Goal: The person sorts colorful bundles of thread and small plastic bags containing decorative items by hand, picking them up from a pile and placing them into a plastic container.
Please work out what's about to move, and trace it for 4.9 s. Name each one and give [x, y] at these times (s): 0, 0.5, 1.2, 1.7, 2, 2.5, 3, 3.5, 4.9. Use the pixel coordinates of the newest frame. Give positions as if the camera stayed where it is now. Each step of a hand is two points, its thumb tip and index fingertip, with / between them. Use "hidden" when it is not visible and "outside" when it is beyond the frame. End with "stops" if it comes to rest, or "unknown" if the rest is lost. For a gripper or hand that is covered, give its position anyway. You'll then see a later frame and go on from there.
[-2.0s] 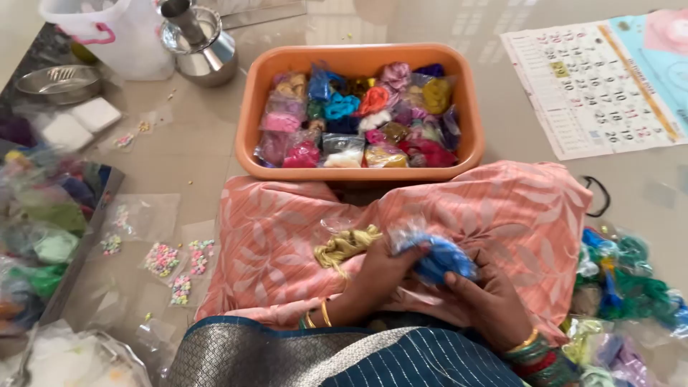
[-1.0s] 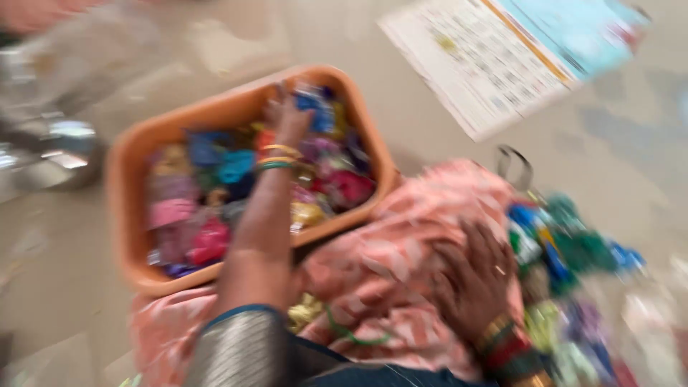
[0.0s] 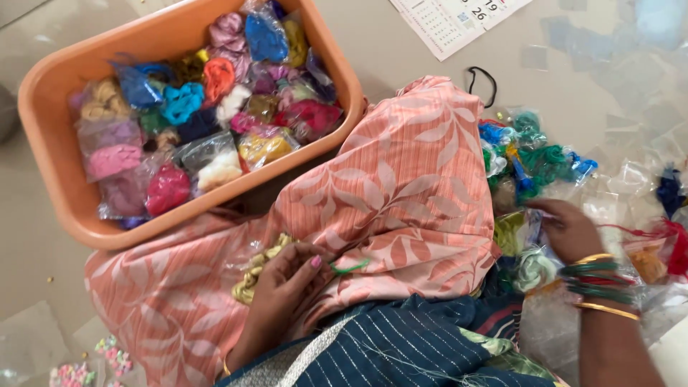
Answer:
bag of lime-green thread: [514, 231] [504, 209] [427, 220] [379, 229] [388, 255] [370, 253] [362, 260] [358, 208] [291, 110]
bag of mint-green thread: [536, 269] [536, 269] [536, 269] [536, 269] [536, 269] [536, 269] [536, 269] [536, 269] [492, 202]
left hand: [315, 261]/[322, 255] [324, 272]/[330, 269] [412, 264]/[405, 221] [373, 248]/[373, 232] [373, 253]/[378, 234] [361, 247]/[370, 240] [352, 249]/[364, 247] [358, 191]/[354, 185] [448, 230]/[430, 179]
right hand: [543, 220]/[531, 201] [528, 212]/[527, 203] [462, 224]/[467, 211] [398, 261]/[379, 250] [392, 285]/[378, 248] [380, 308]/[351, 269] [373, 291]/[366, 274] [414, 277]/[383, 248] [515, 199]/[513, 183]

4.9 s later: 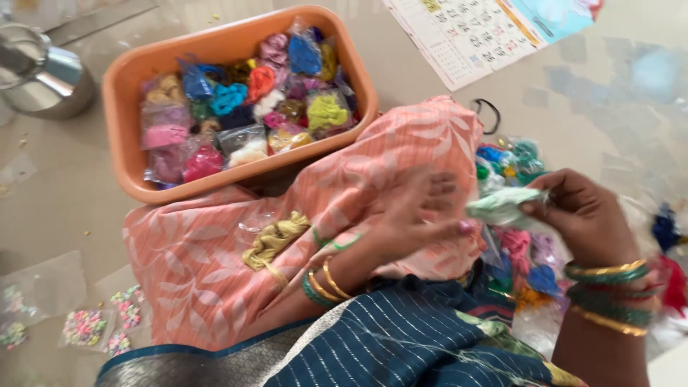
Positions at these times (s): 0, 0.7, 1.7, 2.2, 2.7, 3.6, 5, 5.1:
bag of mint-green thread: [505, 206] [363, 145] [285, 113] stops
pink thread bundle: [516, 245] [516, 245] [516, 245] [557, 217] [499, 211] [496, 220] stops
bag of burnt-orange thread: [648, 298] [648, 298] [648, 298] [648, 298] [648, 298] [562, 217] [554, 183] [505, 177]
red thread bundle: [671, 283] [671, 283] [671, 283] [671, 283] [671, 283] [593, 215] [518, 204] [518, 204]
left hand: [462, 223]/[450, 177] [349, 138]/[347, 130] [292, 191]/[281, 177] [294, 216]/[287, 204] [302, 216]/[295, 205] [303, 213]/[296, 201] [419, 237]/[417, 204] [443, 241]/[431, 189]
right hand: [527, 207]/[527, 192] [444, 229]/[449, 183] [559, 231]/[553, 224] [563, 219]/[564, 208] [505, 222]/[500, 206] [544, 219]/[559, 212] [575, 177]/[572, 158] [522, 186]/[503, 176]

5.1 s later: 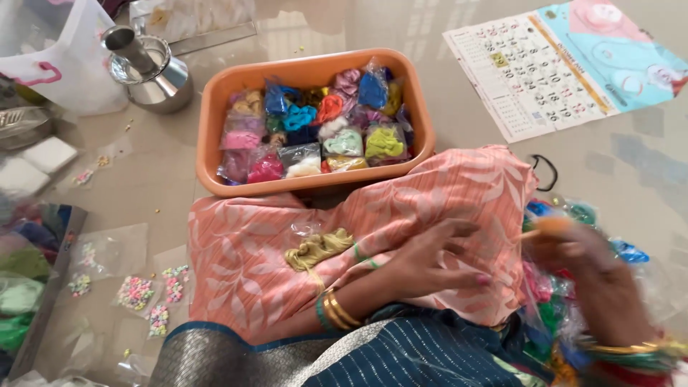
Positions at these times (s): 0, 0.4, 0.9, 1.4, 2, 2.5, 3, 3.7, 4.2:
bag of burnt-orange thread: [550, 229] [388, 136] [356, 106] stops
olive-yellow thread bundle: outside outside outside outside [618, 313] stops
small crumpled white piece: [687, 379] [687, 379] [687, 379] [663, 381] [626, 347] stops
mustard thread bundle: outside outside outside outside outside outside [628, 241] [469, 246] [647, 282]
left hand: [479, 280]/[475, 229] [394, 153]/[394, 145] [417, 204]/[395, 163] [455, 276]/[469, 243] [449, 275]/[465, 242] [446, 267]/[460, 234] [458, 269]/[465, 239] [466, 269]/[459, 218] [446, 250]/[444, 216]
right hand: [567, 243]/[548, 231] [476, 259]/[485, 216] [640, 292]/[663, 284] [671, 345]/outside outside outside [668, 252]/[680, 247] [476, 242]/[467, 224] [643, 259]/[642, 249]

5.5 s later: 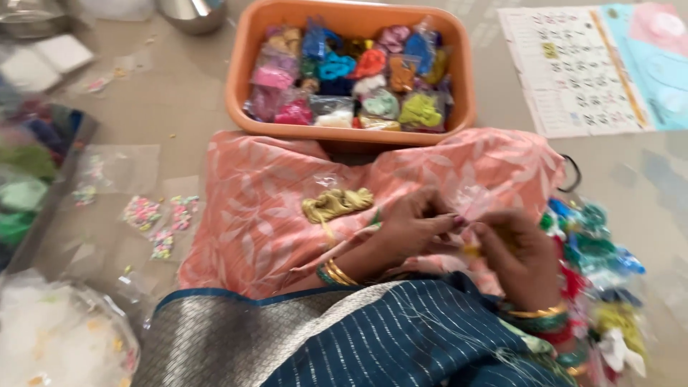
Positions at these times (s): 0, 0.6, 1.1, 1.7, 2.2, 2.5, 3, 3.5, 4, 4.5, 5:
mustard thread bundle: [473, 249] [474, 257] [478, 249] [476, 257] [481, 249] [473, 252] [478, 250] [474, 219] [482, 229] [491, 226] [474, 217]
small clear plastic bag: [467, 207] [462, 224] [458, 219] [455, 219] [455, 210] [454, 213] [463, 225] [441, 215] [449, 202] [454, 206] [442, 204]
left hand: [456, 217]/[450, 218] [463, 248]/[453, 221] [455, 223]/[447, 221] [458, 233]/[447, 217] [457, 222]/[460, 226] [457, 224]/[455, 228] [452, 220]/[447, 219] [449, 220]/[446, 215] [456, 224]/[453, 220] [464, 233]/[467, 223] [456, 223]/[455, 222]
right hand: [489, 228]/[490, 220] [472, 233]/[470, 232] [470, 228]/[465, 228] [471, 235]/[466, 231] [476, 228]/[470, 222] [474, 226]/[465, 223] [475, 232]/[470, 228] [478, 240]/[491, 219] [476, 240]/[480, 227] [475, 227]/[491, 215] [474, 226]/[479, 218]

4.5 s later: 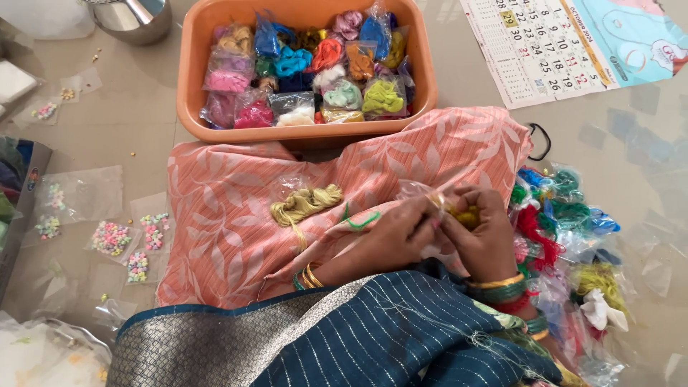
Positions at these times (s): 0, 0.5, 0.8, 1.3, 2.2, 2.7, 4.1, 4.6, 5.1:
mustard thread bundle: [460, 213] [444, 206] [436, 203] [426, 212] [408, 227] [375, 196] [392, 101] stops
small clear plastic bag: [421, 198] [412, 197] [421, 205] [416, 210] [407, 220] [380, 193] [392, 101] stops
pale gold thread skein: [305, 203] [305, 203] [305, 203] [305, 203] [305, 203] [305, 203] [327, 202] [444, 240] hidden
left hand: [436, 223]/[437, 213] [428, 214]/[427, 213] [419, 204]/[425, 202] [417, 223]/[411, 216] [408, 237]/[410, 211] [386, 200]/[361, 180] [281, 179]/[270, 158] [308, 186]/[287, 153] [303, 175]/[284, 150]
right hand: [447, 215]/[461, 201] [446, 214]/[450, 205] [423, 227]/[438, 200] [424, 252]/[413, 233] [424, 237]/[407, 213] [391, 195]/[391, 185] [351, 200]/[347, 199] [445, 240]/[442, 218] [437, 268]/[429, 259]

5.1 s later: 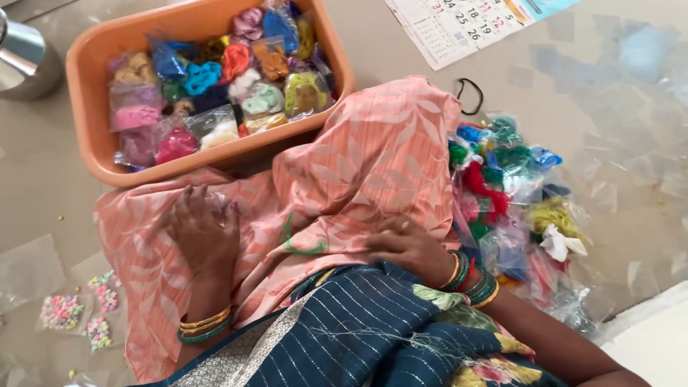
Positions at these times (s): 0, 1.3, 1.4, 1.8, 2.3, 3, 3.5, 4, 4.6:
pink thread bundle: [468, 206] hidden hidden hidden hidden hidden hidden [470, 197] [489, 179]
pale gold thread skein: hidden [498, 209] [480, 214] [427, 221] [395, 229] [399, 243] [482, 187] [502, 196] [521, 204]
bag of royal-blue thread: [510, 258] [451, 183] [421, 192] [334, 218] [323, 226] [192, 147] [168, 144] [147, 142] [147, 142]
left hand: [232, 205]/[202, 186] [241, 203]/[226, 189] [293, 215]/[288, 190] [340, 224]/[346, 205] [337, 228]/[335, 212] [218, 162]/[222, 159] [138, 148]/[132, 147] [143, 155]/[124, 145] [219, 195]/[212, 181]
right hand: [385, 263]/[374, 256] [483, 185]/[474, 186] [471, 189]/[462, 189] [412, 203]/[400, 198] [388, 233]/[386, 193] [395, 231]/[388, 209] [483, 165]/[476, 161] [481, 199]/[480, 181] [519, 183]/[517, 178]

